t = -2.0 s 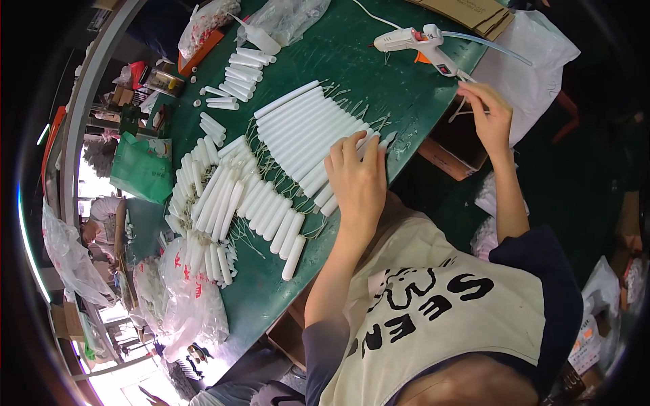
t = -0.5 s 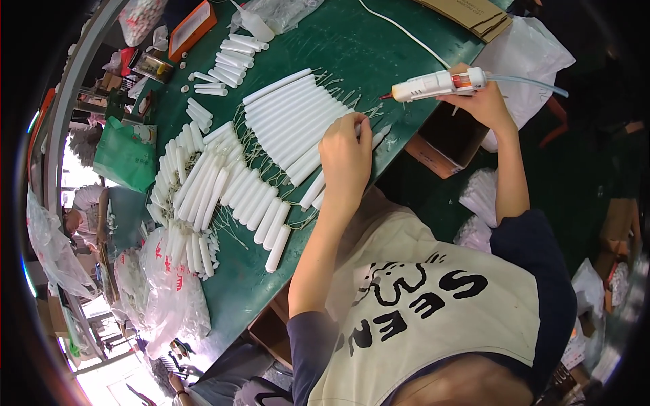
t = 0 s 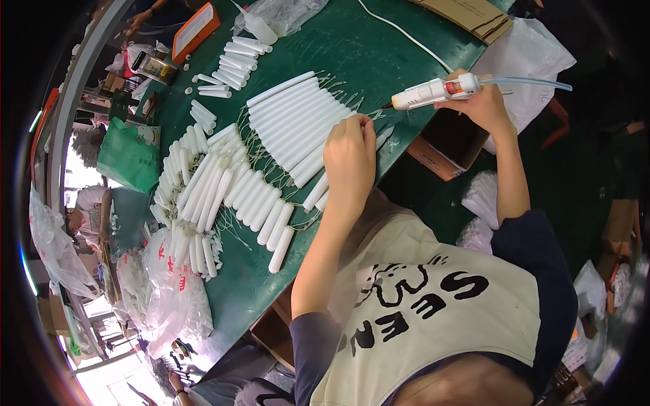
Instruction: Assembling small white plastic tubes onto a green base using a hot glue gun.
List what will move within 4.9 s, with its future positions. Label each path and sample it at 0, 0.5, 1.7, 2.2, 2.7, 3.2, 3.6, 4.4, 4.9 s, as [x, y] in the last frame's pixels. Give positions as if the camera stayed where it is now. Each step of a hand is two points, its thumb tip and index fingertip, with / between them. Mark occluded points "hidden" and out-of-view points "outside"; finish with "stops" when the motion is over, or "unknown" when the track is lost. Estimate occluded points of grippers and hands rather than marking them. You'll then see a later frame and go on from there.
white hot glue gun: [435, 91] [434, 94] [437, 95] [437, 74] [435, 84] [430, 60] [416, 64] [431, 54] [401, 32]
right hand: [437, 103]/[449, 86] [436, 105]/[447, 86] [436, 107]/[447, 90] [435, 89]/[444, 75] [435, 98]/[443, 79] [425, 75]/[433, 64] [418, 80]/[424, 65] [425, 70]/[426, 59] [396, 44]/[409, 40]

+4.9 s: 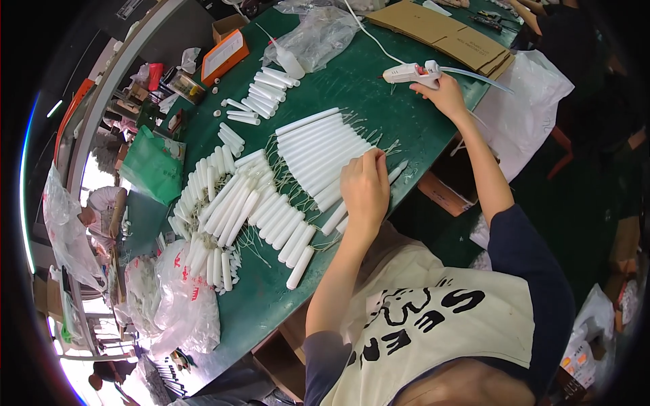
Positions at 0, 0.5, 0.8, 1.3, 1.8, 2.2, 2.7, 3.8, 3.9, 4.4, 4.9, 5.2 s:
white plastic candle tube with wires: [347, 205] [350, 204] [348, 206] [364, 193] [364, 195] [362, 199] [364, 199] [349, 206] [349, 207] [348, 208] [356, 195] [368, 183]
left hand: [382, 156]/[380, 156] [388, 155]/[385, 154] [396, 157]/[390, 159] [397, 152]/[394, 154] [398, 161]/[395, 160] [397, 158]/[394, 161] [396, 162]/[394, 158] [388, 160]/[387, 159] [389, 160]/[387, 160] [389, 166]/[384, 162] [384, 170]/[376, 166] [396, 164]/[390, 156]
right hand: [410, 85]/[421, 80] [443, 114]/[463, 116] [306, 224]/[309, 209] [250, 267]/[246, 263] [253, 255]/[251, 252] [246, 263]/[241, 258] [269, 251]/[262, 246] [412, 140]/[410, 136] [411, 143]/[409, 138] [408, 150]/[405, 145] stops

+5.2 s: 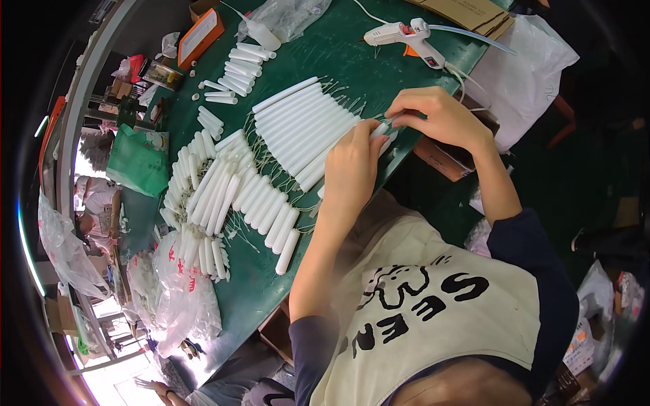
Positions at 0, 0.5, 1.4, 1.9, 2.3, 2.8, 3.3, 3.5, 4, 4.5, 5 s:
white hot glue gun: [404, 35] [404, 35] [404, 35] [404, 35] [404, 35] [405, 35] [438, 67] [436, 86] [429, 93] stops
white plastic candle tube with wires: [353, 159] [354, 171] [353, 176] [354, 172] [347, 168] stops
small white flame-shaped tip: [388, 123] [385, 133] [384, 141] [390, 129] stops
left hand: [383, 136]/[376, 128] [383, 142]/[382, 129] [380, 151]/[380, 138] [381, 145]/[376, 135] [383, 158]/[373, 142] [373, 127]/[369, 122] [372, 119]/[367, 117] stops
right hand: [396, 122]/[393, 114] [394, 129]/[391, 125] [391, 140]/[401, 135] [395, 117]/[400, 112] [432, 59]/[445, 47] [409, 50]/[423, 38] [437, 83]/[442, 63] [437, 98]/[445, 78] [431, 105]/[445, 84] [428, 108]/[443, 85] [427, 109]/[443, 87]

